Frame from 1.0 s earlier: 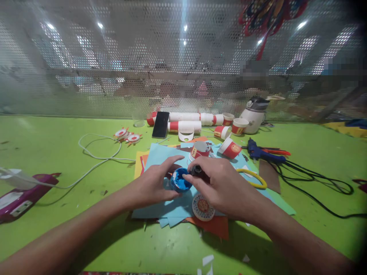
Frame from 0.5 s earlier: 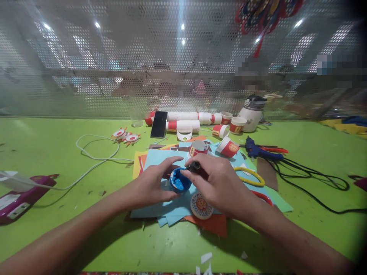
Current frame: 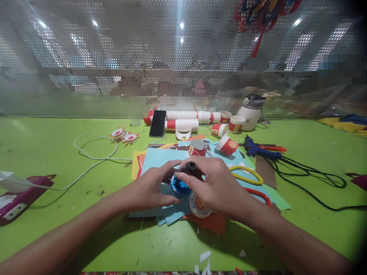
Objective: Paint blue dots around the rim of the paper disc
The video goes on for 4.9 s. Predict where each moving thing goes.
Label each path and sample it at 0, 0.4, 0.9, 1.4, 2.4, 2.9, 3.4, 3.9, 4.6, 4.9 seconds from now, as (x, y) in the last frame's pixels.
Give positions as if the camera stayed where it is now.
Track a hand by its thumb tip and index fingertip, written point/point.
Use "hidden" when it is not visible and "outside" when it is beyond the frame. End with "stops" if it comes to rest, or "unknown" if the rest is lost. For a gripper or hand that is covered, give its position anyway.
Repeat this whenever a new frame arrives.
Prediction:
black-handled paint brush: (190, 169) (190, 175) (191, 172) (191, 175) (190, 167) (193, 175) (188, 172) (194, 172) (196, 166) (193, 172)
right hand: (179, 173)/(181, 178) (182, 181)/(191, 189) (184, 178)/(192, 184) (183, 182)/(190, 189) (180, 173)/(187, 181) (180, 181)/(187, 188) (179, 180)/(183, 187) (181, 178)/(189, 185) (189, 169)/(188, 173) (185, 177)/(182, 177)

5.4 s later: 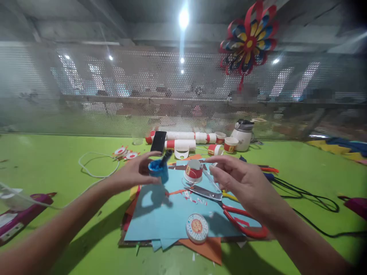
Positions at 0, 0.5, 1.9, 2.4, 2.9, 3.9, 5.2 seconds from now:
small blue paint jar: (158, 171) (141, 155) stops
black-handled paint brush: (165, 159) (146, 144) stops
printed paper disc: (197, 228) (197, 228) (198, 227) (191, 213) (188, 202) (184, 191) (171, 178)
scissors with red and yellow handles: (222, 200) (222, 200) (222, 200) (222, 200) (222, 200) (225, 200) (242, 205)
left hand: (161, 180)/(161, 155) (143, 151)/(140, 149) (200, 246)/(210, 207) (197, 225)/(198, 189) (188, 210)/(192, 188) (187, 202)/(188, 179) (177, 191)/(175, 159)
right hand: (208, 168)/(202, 166) (204, 198)/(198, 198) (216, 180)/(212, 181) (212, 184)/(209, 187) (206, 184)/(208, 190) (239, 212)/(227, 201) (247, 222)/(231, 201)

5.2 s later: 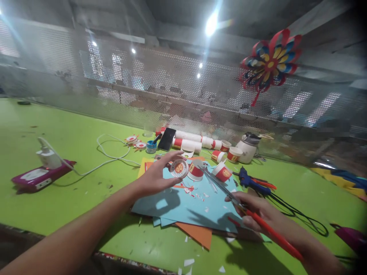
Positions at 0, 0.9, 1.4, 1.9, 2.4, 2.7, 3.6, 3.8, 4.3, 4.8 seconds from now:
scissors with red and yellow handles: (237, 204) (219, 203) (219, 203) (221, 203) (225, 201) (226, 201) (224, 206) (225, 208) stops
left hand: (182, 180)/(185, 153) (182, 177)/(184, 156) (182, 182)/(183, 164) (180, 183)/(182, 164) (178, 181)/(182, 164) (178, 180)/(182, 164) (177, 181)/(184, 163) (176, 183)/(182, 163) (182, 183)/(183, 166) (183, 183)/(183, 163)
right hand: (238, 218)/(226, 201) (217, 211)/(210, 205) (216, 211)/(209, 207) (219, 214)/(212, 206) (220, 209)/(216, 197) (219, 209)/(216, 203) (217, 216)/(213, 208) (217, 218)/(213, 207) (216, 221)/(212, 211) (218, 220)/(216, 215)

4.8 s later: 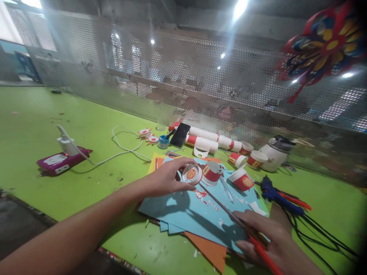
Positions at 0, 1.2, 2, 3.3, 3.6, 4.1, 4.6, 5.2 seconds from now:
printed paper disc: (192, 174) (194, 175) (193, 176) (182, 197) (186, 190) (191, 174) (192, 176) (192, 180)
scissors with red and yellow handles: (244, 227) (249, 227) (246, 224) (248, 215) (251, 222) (248, 226) (244, 231) (243, 230)
left hand: (196, 189)/(197, 165) (198, 193)/(198, 165) (184, 187)/(202, 169) (182, 211)/(182, 194) (184, 200)/(183, 192) (189, 186)/(200, 164) (188, 188)/(201, 170) (190, 192)/(201, 170)
right hand: (234, 239)/(231, 229) (241, 235)/(232, 220) (241, 231)/(231, 218) (249, 225)/(237, 210) (247, 227)/(234, 212) (246, 237)/(232, 215) (236, 237)/(223, 224) (240, 242)/(230, 224)

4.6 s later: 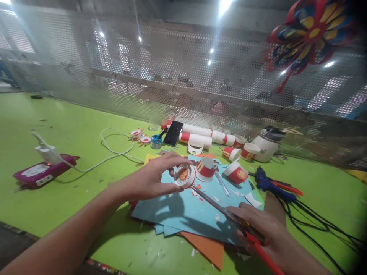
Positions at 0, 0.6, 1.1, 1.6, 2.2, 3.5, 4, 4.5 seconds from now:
left hand: (181, 188)/(193, 167) (183, 191)/(194, 168) (184, 197)/(195, 170) (185, 195)/(197, 167) (185, 196)/(194, 169) (186, 199)/(200, 170) (186, 190)/(195, 165) (182, 192)/(195, 168)

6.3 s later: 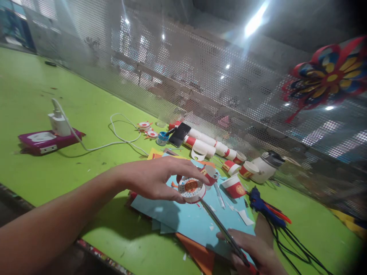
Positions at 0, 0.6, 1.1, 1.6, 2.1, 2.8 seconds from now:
printed paper disc: (192, 189) (190, 186) (200, 178) (200, 182) stops
scissors with red and yellow handles: (235, 247) (235, 247) (234, 239) (229, 241) (229, 241) (234, 239)
left hand: (188, 204)/(212, 188) (189, 201)/(202, 184) (199, 194)/(211, 163) (197, 193)/(212, 170) (198, 195)/(211, 174) (199, 194)/(213, 175)
right hand: (229, 256)/(219, 251) (222, 248)/(214, 236) (225, 240)/(217, 225) (225, 250)/(220, 222) (230, 251)/(220, 224) (236, 246)/(225, 223)

